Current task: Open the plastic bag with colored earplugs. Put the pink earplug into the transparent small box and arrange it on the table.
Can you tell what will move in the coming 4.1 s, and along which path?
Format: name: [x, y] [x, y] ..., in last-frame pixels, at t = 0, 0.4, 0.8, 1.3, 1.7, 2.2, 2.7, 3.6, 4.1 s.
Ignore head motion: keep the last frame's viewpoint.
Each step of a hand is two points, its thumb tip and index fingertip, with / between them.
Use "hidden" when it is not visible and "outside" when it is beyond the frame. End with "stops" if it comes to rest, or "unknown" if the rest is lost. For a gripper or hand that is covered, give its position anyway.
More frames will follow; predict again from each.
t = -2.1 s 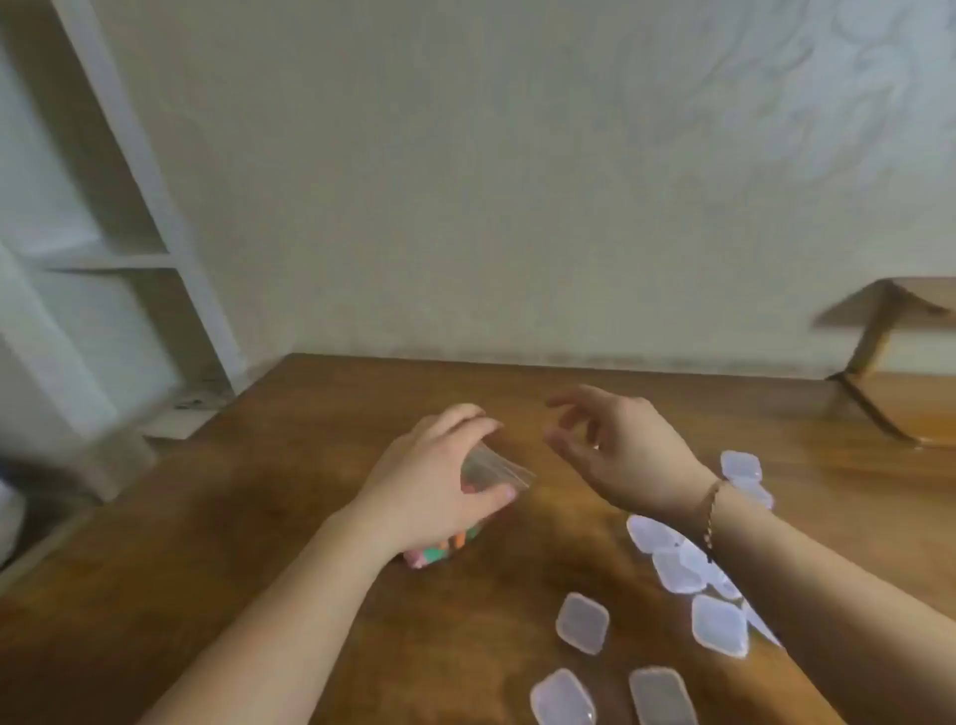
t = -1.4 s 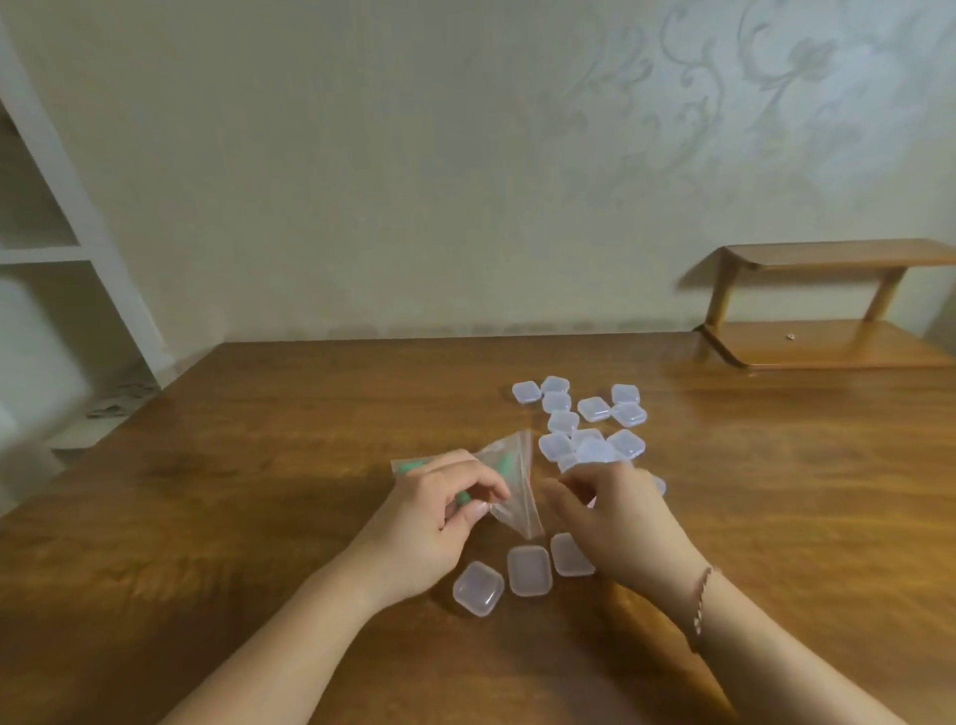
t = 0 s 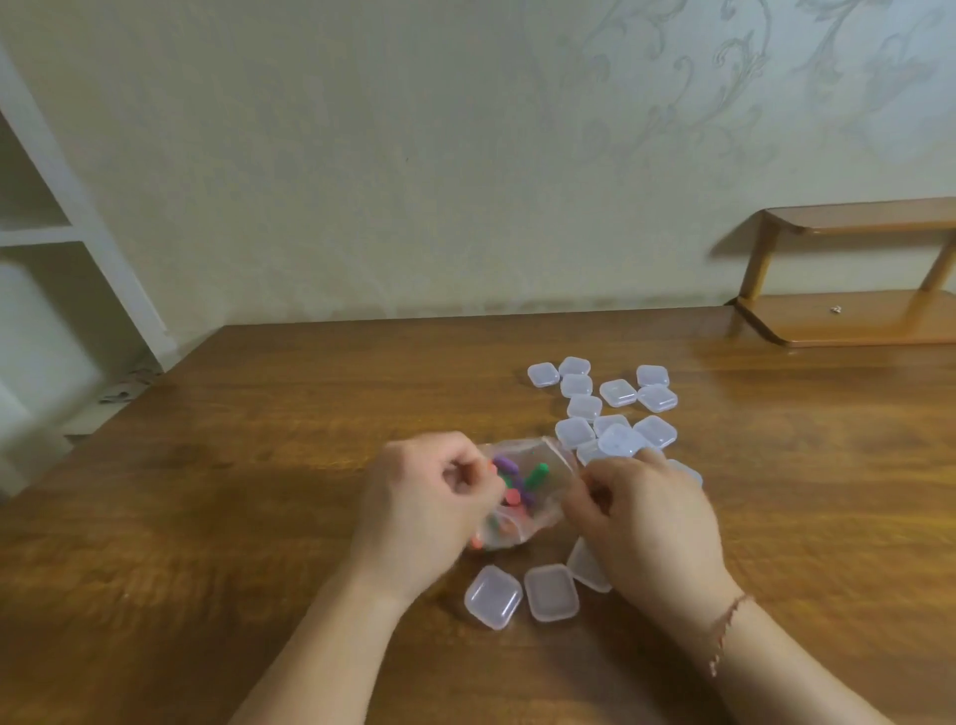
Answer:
clear zip bag of colored earplugs: [508, 493] [508, 502] [497, 513] [491, 469] [460, 450] [453, 462] [477, 452] [408, 427] [394, 427]
small clear plastic box: [590, 565] [590, 565] [590, 565] [590, 565] [590, 565] [590, 565] [590, 565] [609, 499] [602, 501]
small clear plastic box: [493, 596] [493, 596] [493, 596] [493, 596] [493, 596] [493, 596] [493, 596] [493, 596] [527, 607]
left hand: [491, 467]/[486, 493] [477, 425]/[488, 449] [458, 438]/[470, 450] [430, 409]/[435, 416] [388, 402]/[373, 370] [371, 403]/[358, 372] [517, 468]/[510, 412] [458, 475]/[471, 433] [598, 648]/[595, 573]
right hand: [569, 482]/[590, 525] [579, 468]/[564, 459] [563, 465]/[553, 456] [572, 422]/[560, 412] [550, 425]/[533, 415] [544, 428]/[532, 421] [602, 512]/[563, 495] [595, 520]/[598, 474] [592, 517]/[587, 474]

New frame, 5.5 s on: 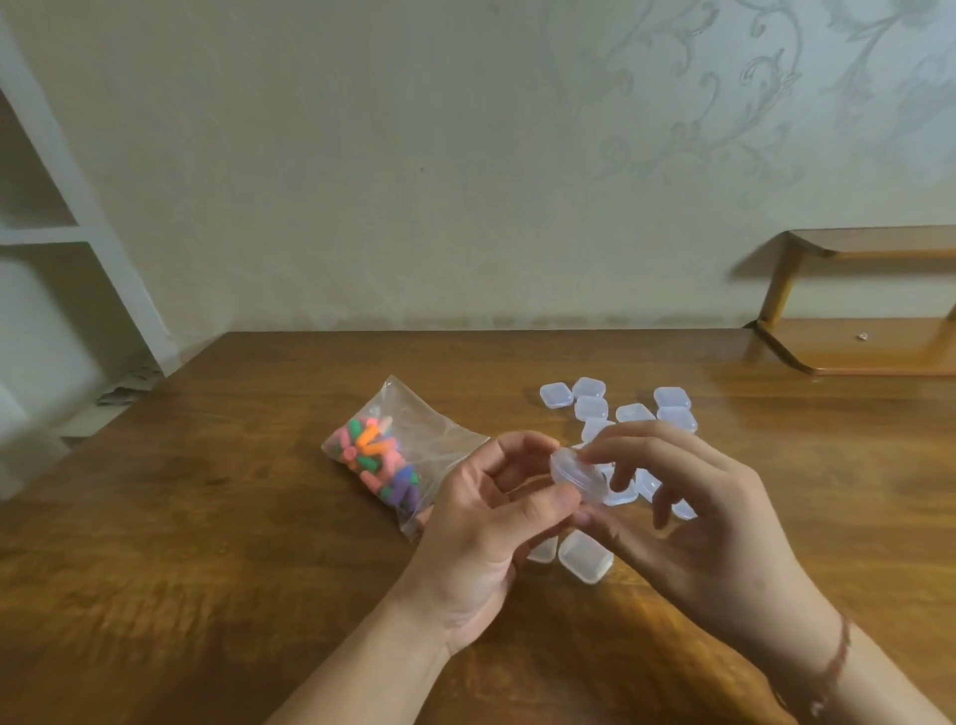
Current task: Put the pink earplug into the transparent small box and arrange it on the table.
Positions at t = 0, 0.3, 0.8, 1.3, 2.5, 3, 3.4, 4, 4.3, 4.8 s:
small clear plastic box: [580, 474] [573, 468] [564, 468] [563, 470] [518, 477] [365, 410] [324, 439] [372, 448] [407, 457] [409, 454]
pale pink earplug: [424, 516] [424, 516] [424, 516] [424, 516] [424, 516] [424, 516] [424, 512] [422, 475] [421, 455] [409, 472]
left hand: [584, 501]/[571, 446] [580, 483]/[582, 441] [561, 461]/[592, 457] [579, 478]/[584, 462] [526, 460]/[557, 459] [329, 387]/[384, 395] [289, 408]/[333, 410] [345, 415]/[389, 411] [394, 430]/[428, 422] [391, 428]/[425, 415]
right hand: [571, 509]/[578, 464] [587, 491]/[573, 436] [584, 490]/[576, 445] [588, 493]/[596, 494] [580, 467]/[559, 435] [547, 544]/[533, 504] [379, 512]/[414, 493] [435, 463]/[428, 456] [414, 462]/[417, 451] [398, 475]/[409, 471]

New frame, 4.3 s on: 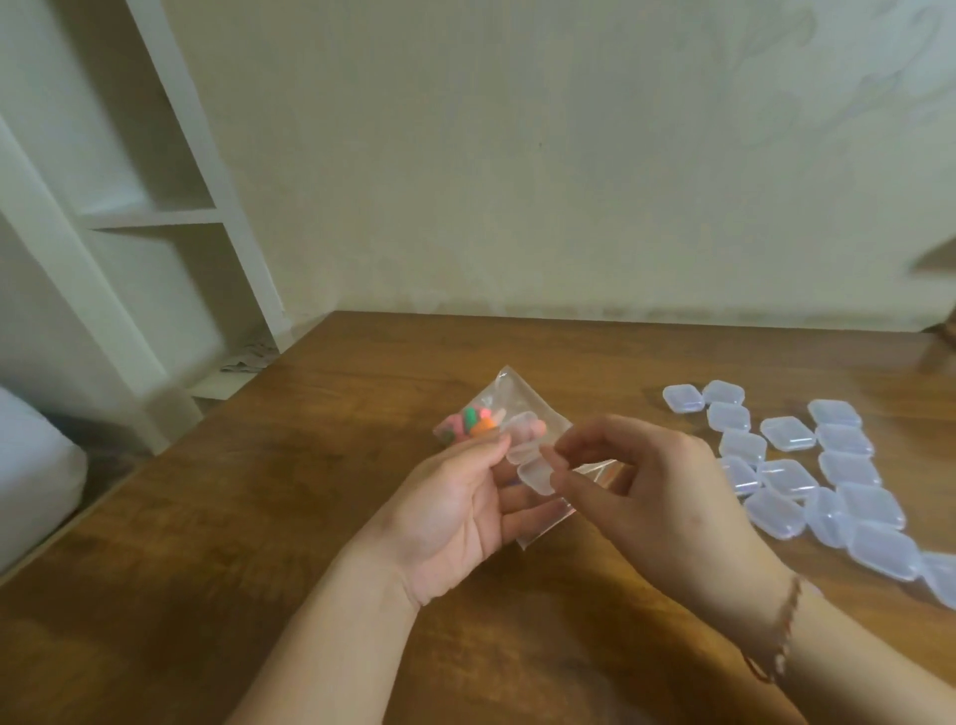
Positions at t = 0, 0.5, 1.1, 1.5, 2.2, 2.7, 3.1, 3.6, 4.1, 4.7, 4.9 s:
clear zip bag of colored earplugs: [515, 426] [515, 426] [515, 426] [515, 426] [548, 464] [554, 469] [554, 474] [558, 479] [548, 438] [545, 430] [545, 430]
small clear plastic box: [530, 456] [533, 453] [454, 423] [478, 531] [471, 531] [471, 531] [471, 531] [471, 531] [471, 531] [480, 556] [483, 563]
pale pink earplug: [551, 457] [536, 474] [464, 429] [479, 548] [476, 550] [476, 550] [476, 550] [476, 550] [476, 550] [478, 570] [479, 576]
pale pink earplug: hidden hidden hidden hidden hidden hidden hidden hidden [594, 464] [579, 460] [606, 526]
left hand: [527, 429]/[556, 421] [523, 426]/[555, 414] [437, 413]/[458, 388] [463, 519]/[491, 484] [517, 414]/[512, 426] [520, 440]/[513, 434] [535, 442]/[541, 430] [548, 442]/[548, 430] [512, 399]/[508, 379] [488, 498]/[491, 501] [502, 506]/[491, 494]
right hand: [550, 466]/[552, 454] [532, 478]/[541, 474] [560, 517]/[528, 485] [564, 522]/[525, 497] [564, 495]/[551, 492] [593, 485]/[588, 476] [596, 499]/[597, 472] [593, 496]/[583, 462] [583, 459]/[583, 457] [589, 461]/[562, 465] [611, 527]/[578, 526]

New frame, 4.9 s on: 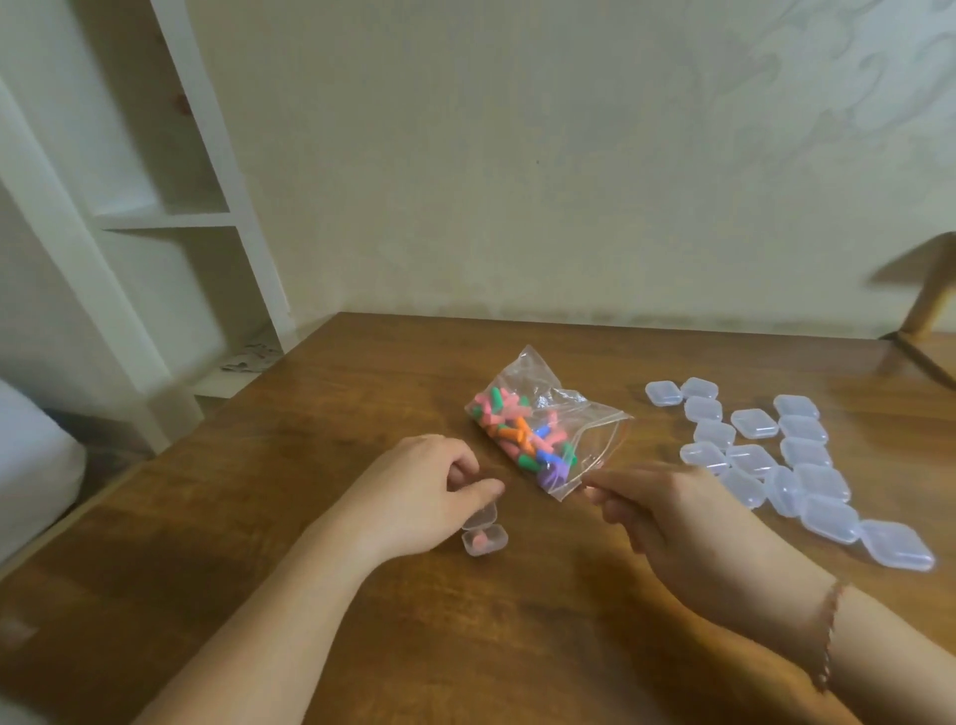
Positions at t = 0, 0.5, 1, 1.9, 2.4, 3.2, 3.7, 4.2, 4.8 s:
small clear plastic box: [482, 531] [575, 506] [623, 486] [633, 481] [645, 493] outside outside stops
small clear plastic box: [896, 544] [896, 544] [896, 544] [896, 544] [896, 544] [896, 544] [896, 544] [759, 504] [719, 477]
pale pink earplug: [480, 541] [582, 517] [626, 504] [635, 499] hidden hidden hidden hidden hidden
pale pink earplug: [592, 492] [633, 506] [666, 470] [653, 496] hidden hidden hidden hidden hidden
bright pink earplug: [594, 481] [605, 501] stops
left hand: [501, 479]/[491, 471] [576, 467]/[562, 474] [619, 474]/[609, 466] [619, 470]/[613, 445] [640, 495]/[645, 466] [767, 533]/[770, 492] [752, 528]/[763, 499] [747, 461]/[802, 497] [739, 445]/[762, 458]
right hand: [596, 492]/[567, 493] [636, 491]/[640, 539] [672, 469]/[658, 479] [642, 522]/[645, 489] [661, 486]/[658, 467] outside [940, 538]/[940, 496] [790, 547]/[777, 467] [748, 497]/[747, 463]

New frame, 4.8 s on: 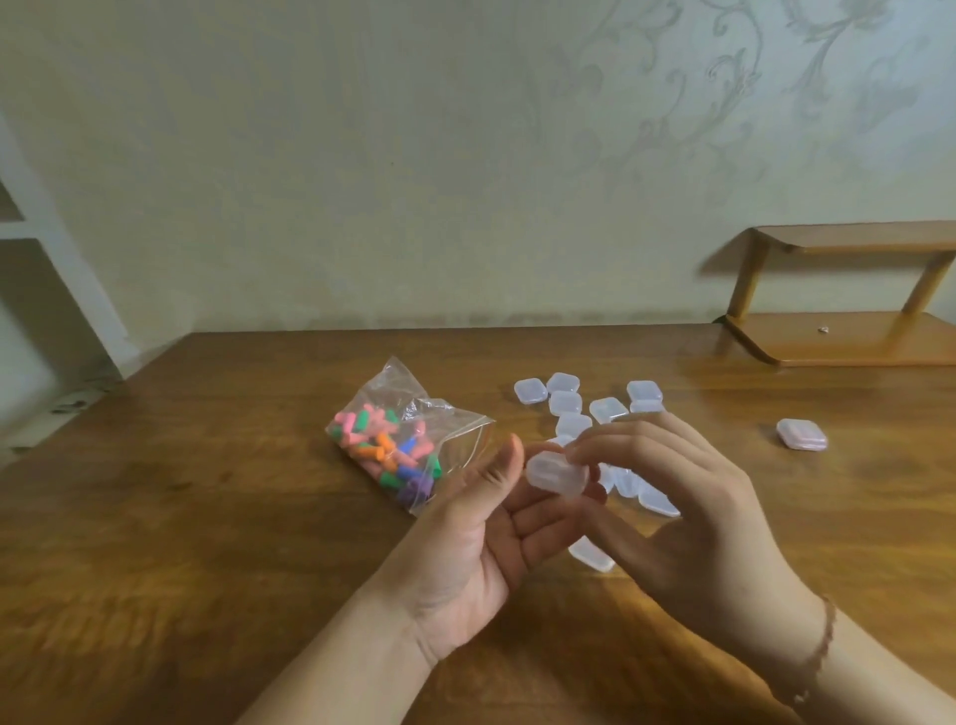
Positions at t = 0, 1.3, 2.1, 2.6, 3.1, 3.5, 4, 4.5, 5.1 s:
small clear plastic box: [557, 474] [552, 509] [344, 425] [382, 457] [432, 484] [409, 469] [318, 425] [330, 427] [350, 436]
bright pink earplug: hidden hidden [452, 515] [440, 454] [402, 509] [395, 485] [312, 445] [322, 445] [336, 455]
left hand: [547, 445]/[583, 452] [538, 511]/[542, 439] [332, 415]/[375, 397] [349, 416]/[413, 427] [394, 432]/[477, 456] [354, 419]/[441, 436] [323, 412]/[340, 403] [328, 403]/[342, 402] [358, 407]/[374, 409]
right hand: [568, 494]/[571, 458] [577, 499]/[565, 489] [447, 500]/[433, 468] [439, 458]/[444, 453] [427, 496]/[400, 506] [441, 490]/[413, 484] [432, 462]/[403, 448] [427, 462]/[413, 436] [442, 437]/[429, 434]

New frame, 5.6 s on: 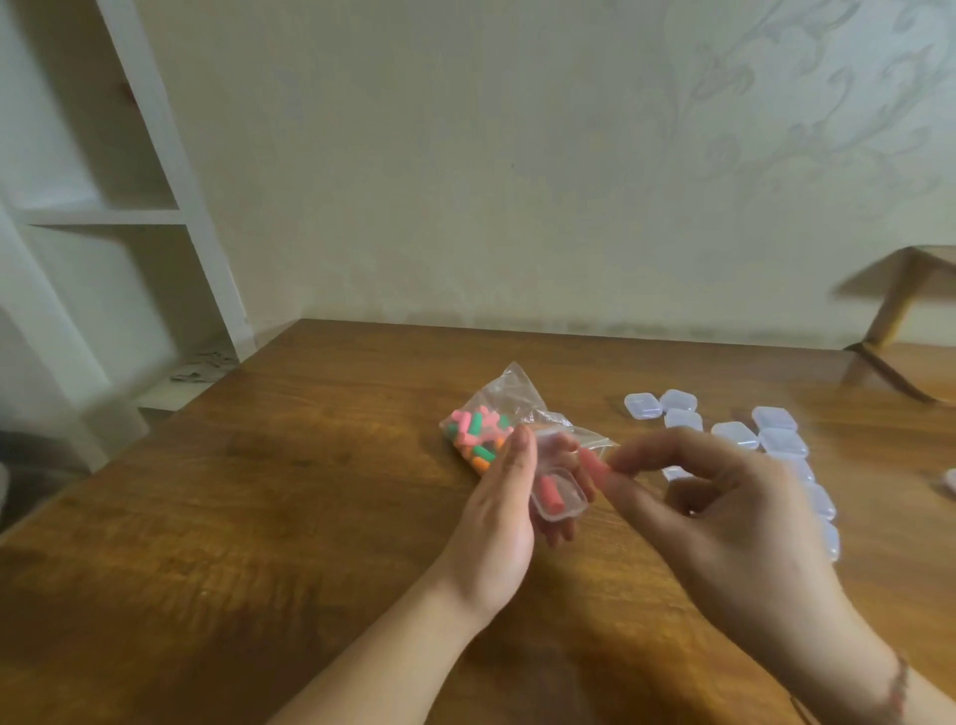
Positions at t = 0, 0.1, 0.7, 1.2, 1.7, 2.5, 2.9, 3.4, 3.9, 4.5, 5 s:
small clear plastic box: [556, 480] [567, 489] [568, 488] [571, 494] [576, 500] [609, 518] [708, 486] outside outside outside outside
small clear plastic box: [709, 565] [709, 565] [709, 565] [709, 565] [709, 565] [709, 565] [709, 565] [709, 565] [709, 565] [709, 565] [629, 495]
bright pink earplug: [550, 492] [551, 493] [560, 500] [561, 503] [560, 510] [650, 492] [698, 483] outside outside outside outside
bright pink earplug: [592, 465] [576, 488] [582, 501] [583, 508] [587, 517] [672, 498] [716, 488] outside outside outside outside
left hand: [525, 423]/[596, 451] [540, 436]/[616, 463] [541, 433]/[610, 455] [549, 434]/[614, 458] [557, 443]/[616, 467] [607, 523]/[587, 411] [724, 492]/[700, 447] outside outside [715, 602]/[749, 534] [621, 462]/[683, 486]
right hand: [592, 480]/[610, 493] [570, 499]/[580, 508] [580, 519]/[571, 492] [581, 513]/[577, 498] [557, 524]/[546, 498] [596, 548]/[585, 502] [700, 513]/[698, 466] outside outside [742, 612]/[761, 550] [648, 528]/[618, 458]

